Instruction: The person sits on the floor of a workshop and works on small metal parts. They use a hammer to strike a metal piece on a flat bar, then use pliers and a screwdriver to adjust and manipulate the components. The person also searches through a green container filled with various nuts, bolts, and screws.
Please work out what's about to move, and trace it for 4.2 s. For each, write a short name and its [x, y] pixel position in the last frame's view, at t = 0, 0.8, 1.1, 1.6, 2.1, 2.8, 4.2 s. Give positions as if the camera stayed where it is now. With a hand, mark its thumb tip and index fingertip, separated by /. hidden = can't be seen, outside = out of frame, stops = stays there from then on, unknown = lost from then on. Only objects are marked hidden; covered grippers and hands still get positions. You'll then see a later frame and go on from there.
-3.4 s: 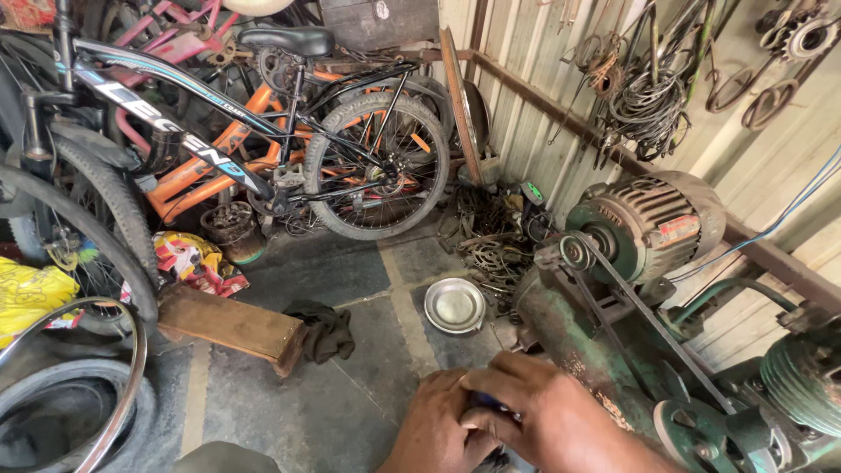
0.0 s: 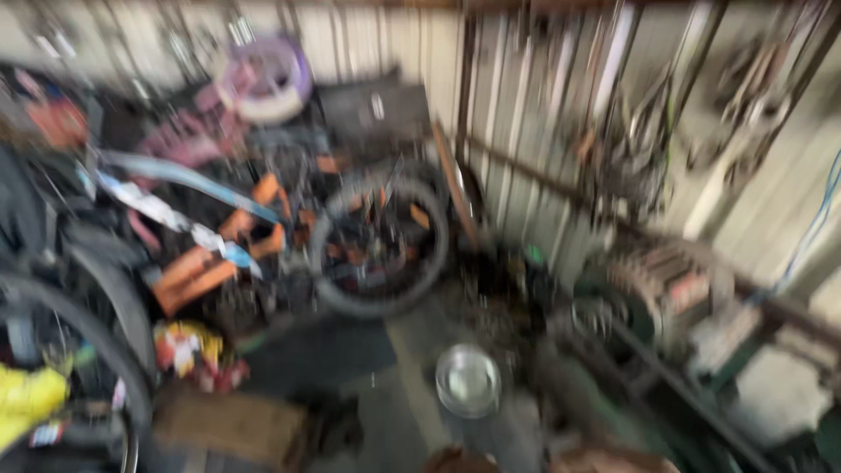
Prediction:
grey bottle with blue cap: hidden [543, 463] [547, 435] [554, 427] [553, 421] [556, 425] [543, 438]
right hand: outside/[538, 460] [538, 457]/[540, 427] [553, 426]/[553, 412] [551, 417]/[547, 393] [547, 404]/[551, 386] [546, 401]/[566, 398] [545, 410]/[560, 400]

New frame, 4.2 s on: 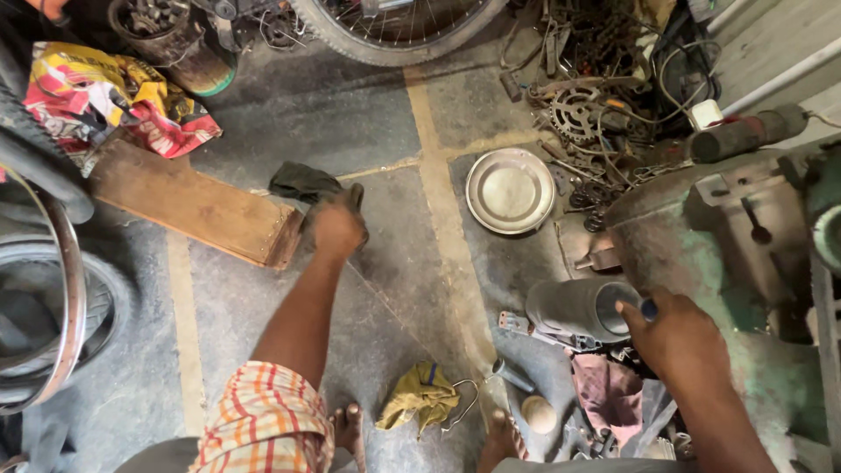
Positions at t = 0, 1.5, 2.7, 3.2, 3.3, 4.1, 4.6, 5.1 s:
left hand: [359, 213]/[352, 194] outside unknown
right hand: [622, 308]/[647, 294] outside outside outside outside outside unknown

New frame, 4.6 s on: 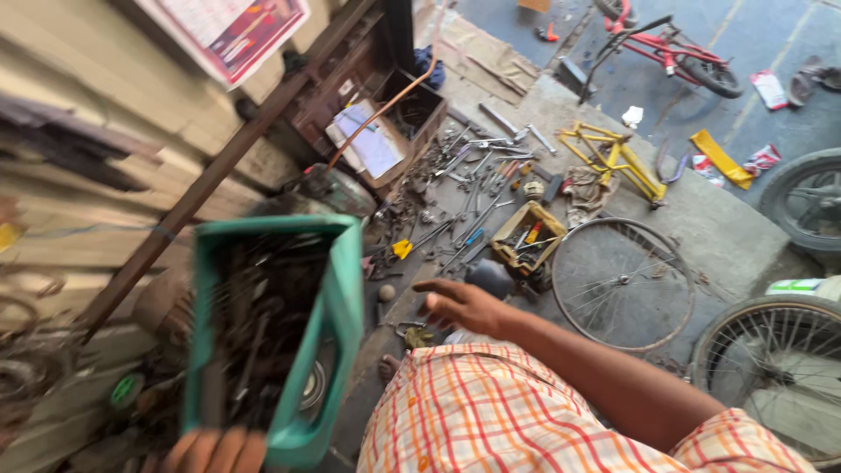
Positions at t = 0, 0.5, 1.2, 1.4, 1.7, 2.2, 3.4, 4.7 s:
green plastic container of nuts and bolts: [273, 339] [517, 190] [658, 78] [700, 38] outside outside outside outside
open red cardboard box: [534, 4] [534, 4] [534, 4] [534, 4] [534, 4] [534, 4] [534, 4] outside
left hand: [283, 411]/[287, 399] [502, 253]/[499, 248] [382, 118]/[376, 108] [393, 70]/[385, 64] outside outside outside outside
right hand: [432, 301]/[419, 290] [539, 223]/[538, 216] [648, 134]/[656, 137] [682, 109]/[688, 111] [698, 65]/[697, 71] outside outside [551, 14]/[556, 16]

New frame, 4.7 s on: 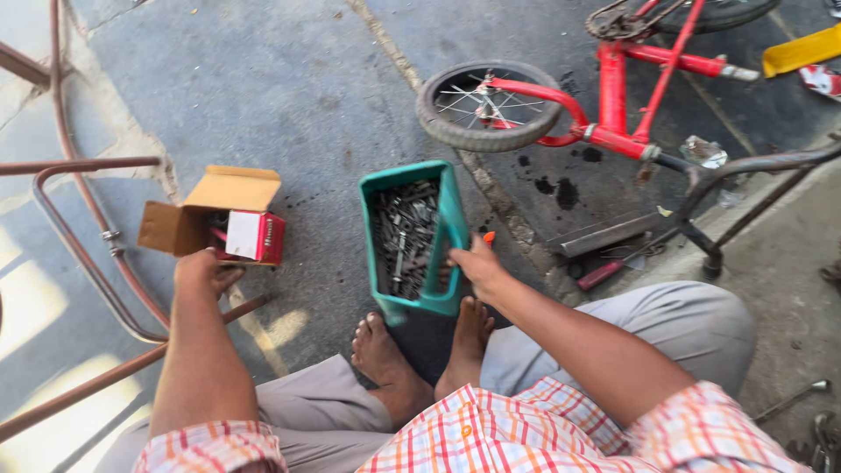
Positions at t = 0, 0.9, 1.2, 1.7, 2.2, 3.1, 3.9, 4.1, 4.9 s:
green plastic container of nuts and bolts: [415, 239] [348, 223] stops
orange brake lever: [488, 238] [472, 244] [470, 273] [476, 304] [430, 276] [414, 275] [394, 261] [397, 261] [388, 294]
black brake lever bracket: hidden [473, 267] [470, 287] [472, 333] [440, 294] [437, 301] [452, 248] [440, 254] [438, 263]
flat steel bar: [610, 234] [610, 234] [610, 234] [610, 234] [627, 233] [445, 259] stops
left hand: [211, 251]/[222, 255] [420, 269]/[409, 252] [476, 317]/[466, 294] [476, 315]/[475, 314] [444, 287]/[443, 290] [429, 286]/[422, 278] [391, 258]/[412, 264] [391, 253]/[405, 275] [424, 265]/[427, 256]
right hand: [449, 254]/[451, 242] [468, 278]/[480, 247] [479, 292]/[480, 270] [480, 327]/[467, 291] [569, 233]/[584, 231] [446, 300]/[440, 287] [455, 246]/[447, 225] [451, 247]/[442, 225] [448, 257]/[447, 237]

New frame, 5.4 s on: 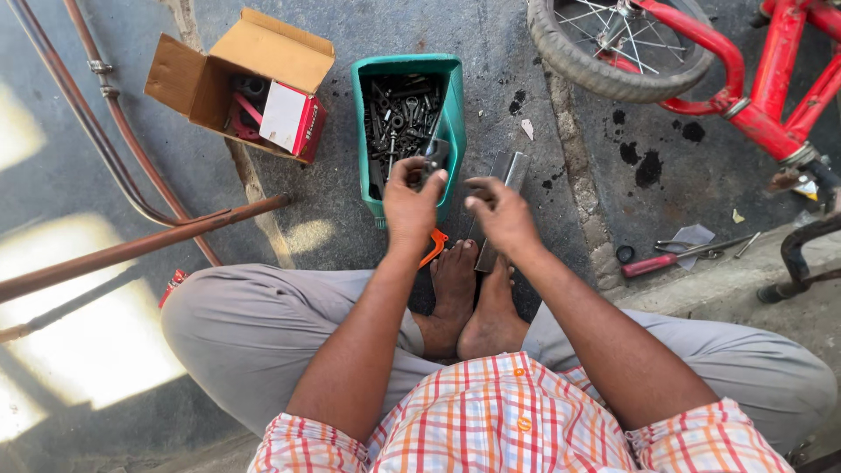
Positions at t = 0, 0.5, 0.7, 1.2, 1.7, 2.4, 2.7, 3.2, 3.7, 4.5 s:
green plastic container of nuts and bolts: [407, 131] [407, 131] [407, 131] [411, 136] [426, 142] stops
black brake lever bracket: [432, 159] [441, 160] [447, 177] [336, 160] [356, 158] [357, 156] [362, 156] [362, 154] [361, 161] [354, 166]
left hand: [446, 176]/[431, 164] [449, 174]/[430, 163] [453, 184]/[435, 178] [351, 165]/[330, 164] [367, 165]/[351, 163] [370, 164]/[353, 160] [374, 163]/[356, 157] [375, 163]/[356, 156] [376, 164]/[356, 159] [369, 178]/[349, 169]
right hand: [470, 201]/[471, 181] [457, 176]/[456, 168] [463, 185]/[463, 180] [432, 228]/[422, 191] [466, 223]/[463, 197] [444, 154]/[436, 136] [439, 187]/[426, 167] [450, 172]/[445, 164] [447, 206]/[442, 193] [447, 192]/[451, 184]

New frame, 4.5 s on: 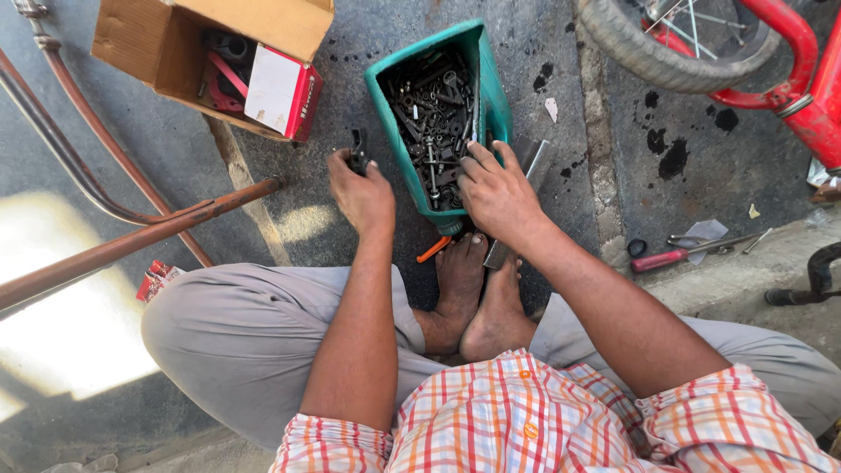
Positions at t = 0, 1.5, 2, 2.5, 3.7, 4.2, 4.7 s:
left hand: [374, 167]/[351, 155] [366, 155]/[345, 141] stops
right hand: [464, 191]/[469, 182] [422, 166]/[417, 143] [461, 132]/[449, 99] [456, 149]/[448, 130] [447, 123]/[446, 116] [459, 79]/[454, 80] [455, 83]/[445, 76]

